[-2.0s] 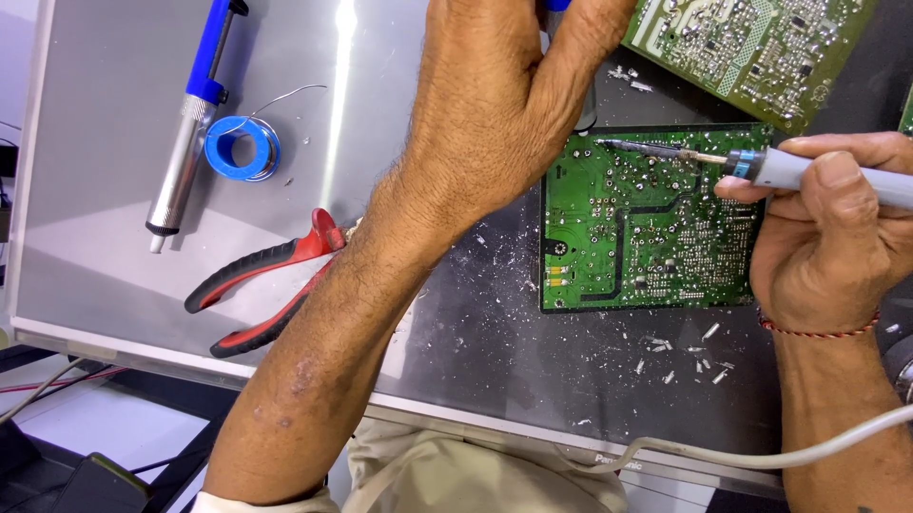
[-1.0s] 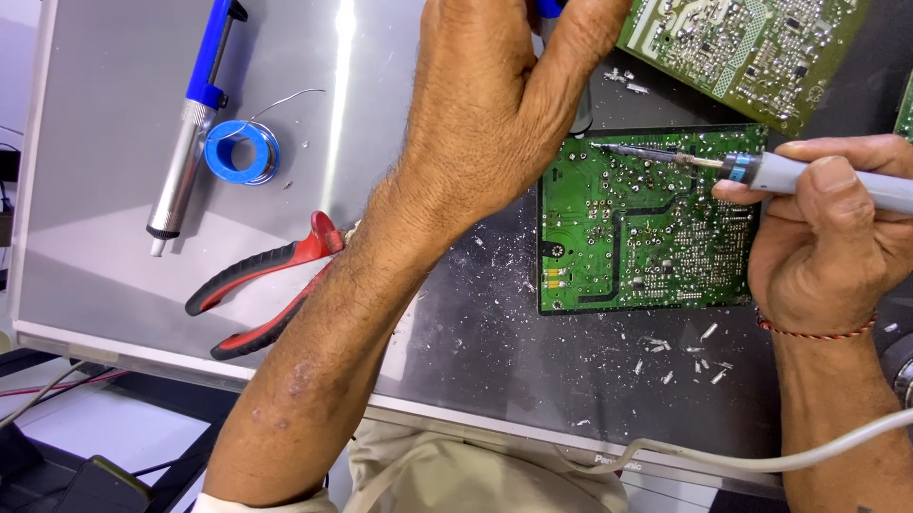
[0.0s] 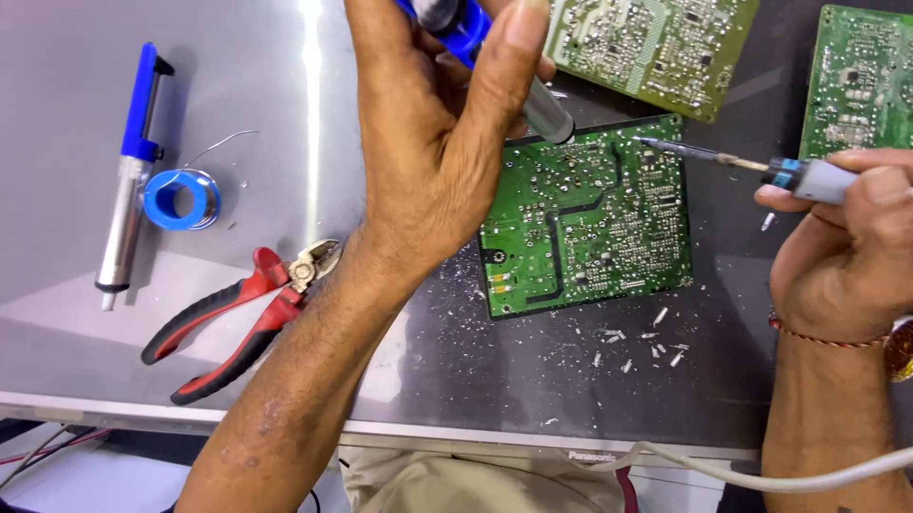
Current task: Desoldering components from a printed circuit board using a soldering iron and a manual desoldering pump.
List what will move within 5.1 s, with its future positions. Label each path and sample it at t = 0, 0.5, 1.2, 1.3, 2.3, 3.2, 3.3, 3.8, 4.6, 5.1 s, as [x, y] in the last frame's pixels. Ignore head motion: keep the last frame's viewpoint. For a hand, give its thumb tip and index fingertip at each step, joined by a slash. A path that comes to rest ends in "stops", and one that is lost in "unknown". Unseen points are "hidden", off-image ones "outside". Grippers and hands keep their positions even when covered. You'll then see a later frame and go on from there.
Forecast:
grey soldering iron: [819, 181] [789, 186] [762, 196] [761, 196] [761, 197] [758, 198] [758, 197] [756, 199] [753, 230] [764, 218]
blue and silver desoldering pump: [468, 37] [519, 49] [513, 55] [512, 57] [508, 57] [510, 55] [510, 54] [509, 54] [532, 69] [529, 76]
small dark green circuit board: [585, 218] [585, 218] [585, 218] [585, 218] [585, 218] [585, 218] [585, 218] [585, 218] [586, 246] [587, 242]
left hand: [527, 20]/outside [571, 45]/[516, 1] [567, 52]/outside [570, 50]/outside [564, 54]/outside [566, 52]/outside [565, 50]/outside [561, 45]/outside [579, 63]/[536, 1] [582, 73]/[541, 25]
right hand: [877, 179]/[843, 162] [836, 179]/[813, 171] [796, 193]/[790, 177] [792, 195]/[788, 175] [792, 196]/[789, 177] [790, 198]/[784, 177] [789, 198]/[786, 177] [785, 201]/[787, 181] [787, 230]/[780, 214] [797, 220]/[787, 207]

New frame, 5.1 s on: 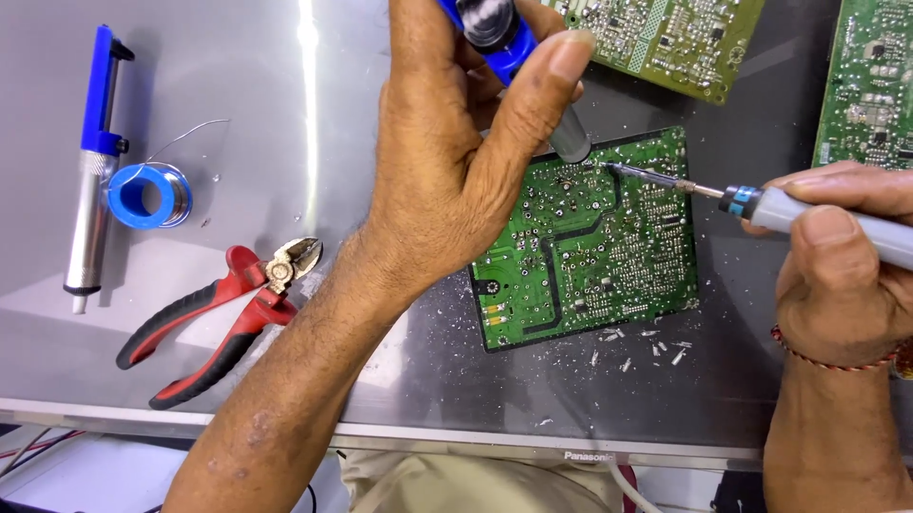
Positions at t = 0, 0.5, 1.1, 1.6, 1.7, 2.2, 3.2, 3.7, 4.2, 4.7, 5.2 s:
grey soldering iron: [778, 209] [776, 212] [765, 214] [762, 210] [762, 207] [767, 205] [787, 207] [791, 209] [809, 207] [826, 206] [811, 201]
blue and silver desoldering pump: [511, 57] [512, 53] [447, 33] [337, 52] [334, 28] [481, 44] [548, 36] [558, 45] [566, 49] [563, 66] [520, 30]
left hand: [572, 52]/outside [573, 46]/outside outside outside/[353, 37] outside outside [615, 19]/outside [623, 31]/[563, 16] [631, 39]/[572, 12] [547, 14]/[513, 1] [567, 9]/outside
right hand: [815, 212]/[804, 197] [821, 218]/[807, 198] [802, 211]/[794, 193] [802, 204]/[794, 189] [800, 200]/[797, 190] [799, 196]/[802, 186] [831, 209]/[819, 194] [837, 213]/[826, 198] [854, 211]/[840, 194] [873, 220]/[852, 191] [856, 206]/[845, 189]

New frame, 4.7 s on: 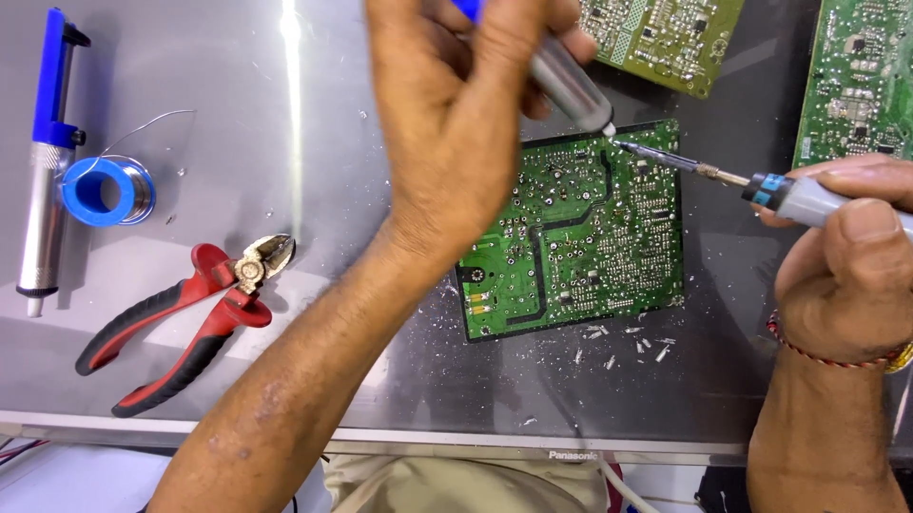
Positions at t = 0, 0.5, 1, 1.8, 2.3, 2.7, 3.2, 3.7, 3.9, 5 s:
grey soldering iron: [806, 201] [791, 196] [778, 191] stops
blue and silver desoldering pump: [539, 51] [493, 10] [499, 13] [501, 13] [507, 11] [432, 4] outside outside outside [534, 13]
right hand: [851, 214]/[831, 186] [836, 200]/[825, 183] [820, 187]/[807, 172] [822, 192]/[809, 174] [815, 186]/[805, 174] [820, 191]/[807, 175] [817, 194]/[807, 172] [812, 189]/[800, 166] [813, 184]/[804, 171] [823, 190]/[807, 171]

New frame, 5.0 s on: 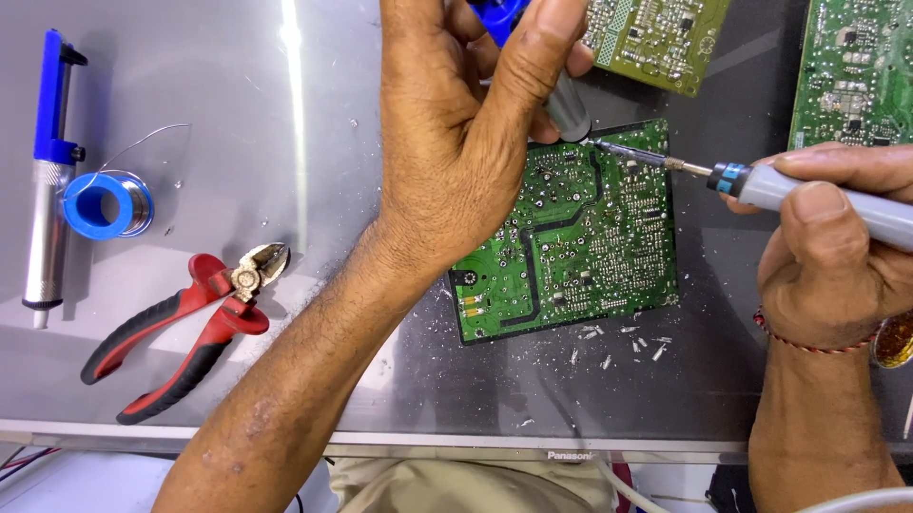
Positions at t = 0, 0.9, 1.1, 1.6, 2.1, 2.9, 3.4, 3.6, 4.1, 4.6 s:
grey soldering iron: [767, 187] [800, 182] [793, 182] [791, 182] stops
blue and silver desoldering pump: [504, 24] [455, 5] [486, 22] [495, 25] [490, 21] [473, 32] [330, 12] [324, 7] [494, 13] [535, 29]
left hand: [559, 12]/outside outside outside [543, 5]/outside outside outside outside outside outside [583, 21]/outside
right hand: [810, 186]/[796, 167] [847, 184]/[828, 165] [842, 181]/[826, 160] [835, 180]/[825, 164] [832, 179]/[823, 158] [830, 180]/[822, 159] [832, 174]/[822, 158] [822, 187]/[808, 159] [830, 185]/[811, 160] [829, 185]/[816, 162]

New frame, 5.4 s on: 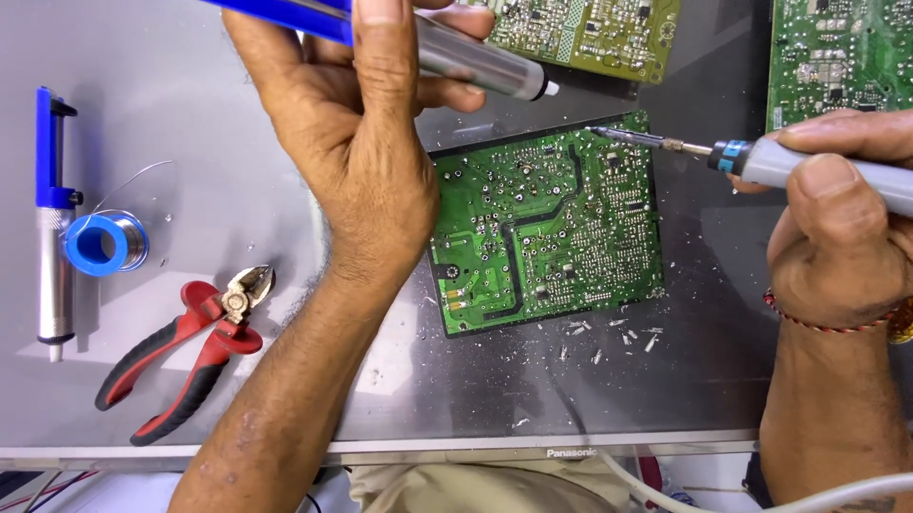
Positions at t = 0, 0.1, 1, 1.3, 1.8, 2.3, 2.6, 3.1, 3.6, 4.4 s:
blue and silver desoldering pump: [351, 23] [348, 22] [418, 52] [417, 55] [418, 57] [418, 55] [417, 53] [390, 31] [358, 101] [361, 42]
left hand: outside outside [449, 26]/outside [451, 32]/outside [453, 31]/[415, 7] [452, 29]/[414, 2] [450, 28]/[412, 4] [432, 10]/outside unknown
right hand: [812, 171]/[797, 143] [822, 172]/[804, 143] [826, 165]/[803, 145] [816, 162]/[795, 144] [818, 167]/[798, 146] [814, 167]/[796, 143] [814, 164]/[798, 147] [805, 160]/[794, 148] [794, 160]/[787, 140] [792, 155]/[777, 133]

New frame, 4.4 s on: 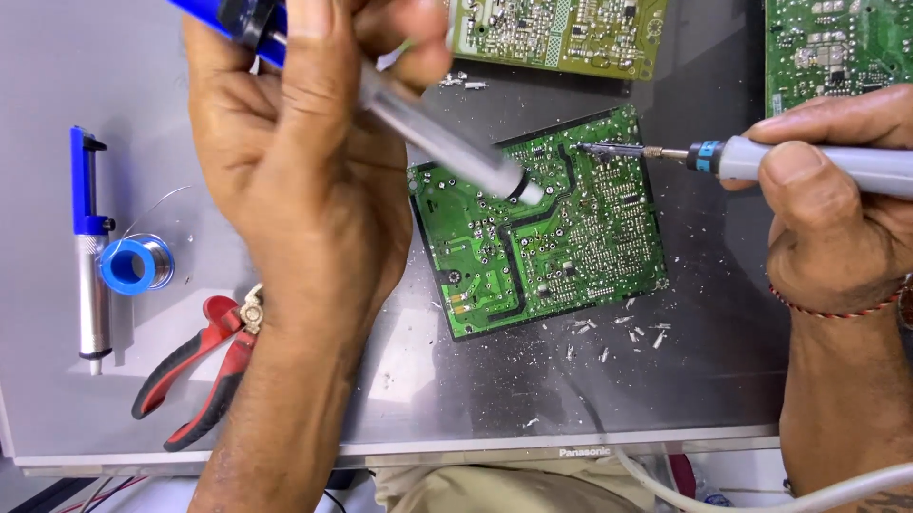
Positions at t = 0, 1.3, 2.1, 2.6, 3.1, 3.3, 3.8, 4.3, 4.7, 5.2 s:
grey soldering iron: [746, 160] [751, 159] [764, 158] [764, 155] [764, 156] [765, 156] [767, 155] [765, 156] [760, 154] [767, 152]
blue and silver desoldering pump: [335, 74] [436, 91] [326, 55] [372, 72] [387, 78] [391, 78] [338, 59] [280, 107] [260, 112] [244, 112]
left hand: [318, 6]/outside [483, 79]/[417, 32] [349, 22]/outside [402, 39]/[348, 17] [419, 47]/[372, 18] [423, 48]/[382, 22] [347, 20]/[322, 8] [75, 43]/[288, 72] [88, 59]/[259, 17] [123, 72]/[247, 106]
right hand: [782, 144]/[769, 123] [791, 155]/[779, 134] [806, 154]/[793, 137] [803, 154]/[791, 129] [807, 154]/[791, 130] [810, 151]/[795, 126] [805, 152]/[793, 132] [805, 146]/[792, 126] [796, 144]/[788, 122] [801, 156]/[782, 130]

